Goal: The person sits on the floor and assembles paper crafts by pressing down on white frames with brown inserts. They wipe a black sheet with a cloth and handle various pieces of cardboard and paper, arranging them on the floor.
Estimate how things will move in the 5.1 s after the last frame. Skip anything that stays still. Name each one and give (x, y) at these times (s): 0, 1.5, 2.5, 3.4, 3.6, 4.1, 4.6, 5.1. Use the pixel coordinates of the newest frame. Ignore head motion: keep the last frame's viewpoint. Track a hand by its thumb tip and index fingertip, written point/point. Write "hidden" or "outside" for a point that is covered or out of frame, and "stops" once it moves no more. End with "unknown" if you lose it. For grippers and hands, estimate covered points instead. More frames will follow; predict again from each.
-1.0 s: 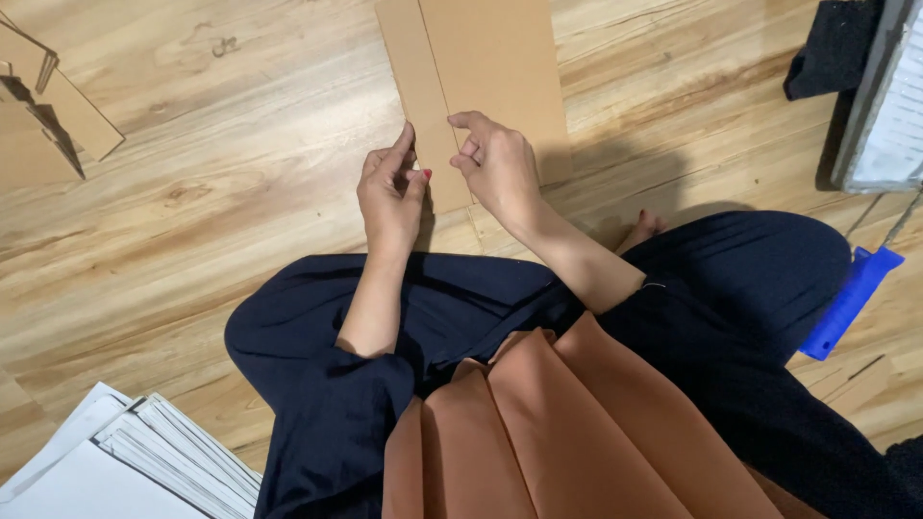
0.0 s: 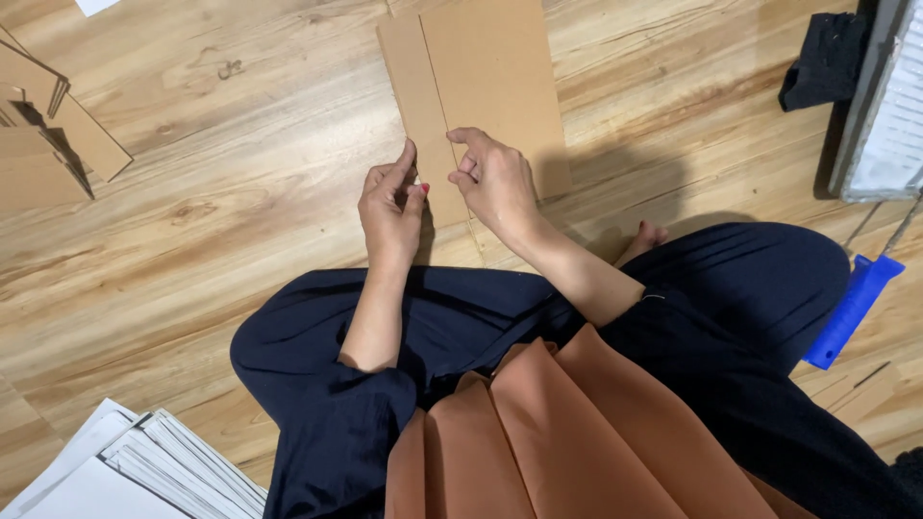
brown cardboard strip: (425, 118) (35, 352) stops
brown cardboard strip: hidden outside (379, 158) (429, 121) (430, 122) (426, 118) stops
left hand: (421, 186)/(406, 145) (12, 151)/(7, 214) (399, 213)/(387, 194) (426, 182)/(406, 135) (424, 181)/(409, 132) (422, 178)/(408, 131) stops
right hand: (456, 177)/(450, 138) (475, 147)/(484, 111) (431, 207)/(429, 178) (461, 174)/(460, 140) (461, 171)/(458, 140) (459, 168)/(455, 136) (457, 166)/(453, 134) (449, 166)/(452, 135)

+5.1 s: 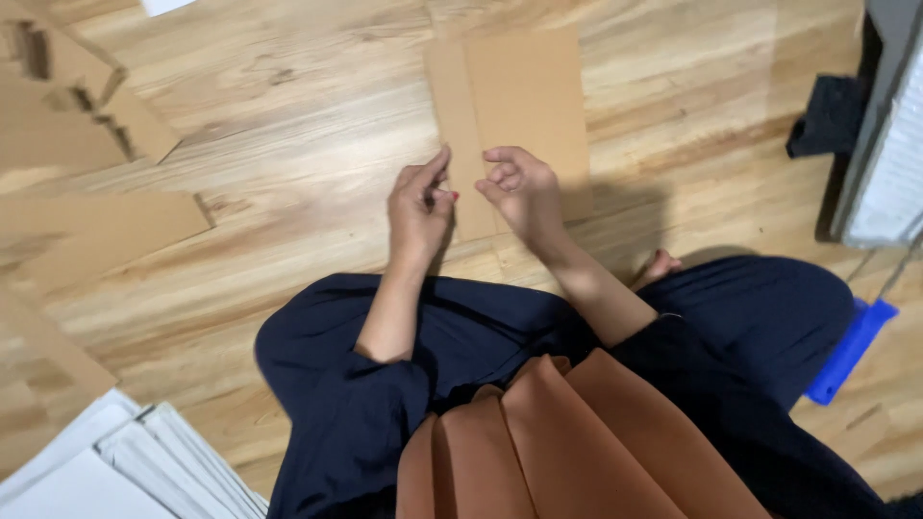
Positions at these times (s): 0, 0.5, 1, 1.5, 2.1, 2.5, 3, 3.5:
brown cardboard strip: (460, 138) (229, 174) outside (38, 335) stops
brown cardboard strip: (121, 242) (121, 242) (121, 242) (213, 210) (327, 236) (495, 144) (458, 140) (462, 135)
left hand: (450, 191)/(442, 149) (264, 217)/(231, 195) (77, 324)/(27, 309) (221, 220)/(239, 191) (359, 248)/(376, 253) (454, 198)/(436, 146) (453, 188)/(439, 143) (453, 187)/(441, 140)
right hand: (481, 185)/(487, 157) (495, 211)/(496, 191) (475, 245)/(473, 222) (490, 248)/(483, 221) (432, 275)/(429, 252) (524, 199)/(526, 177) (487, 197)/(493, 162) (488, 197)/(491, 169)

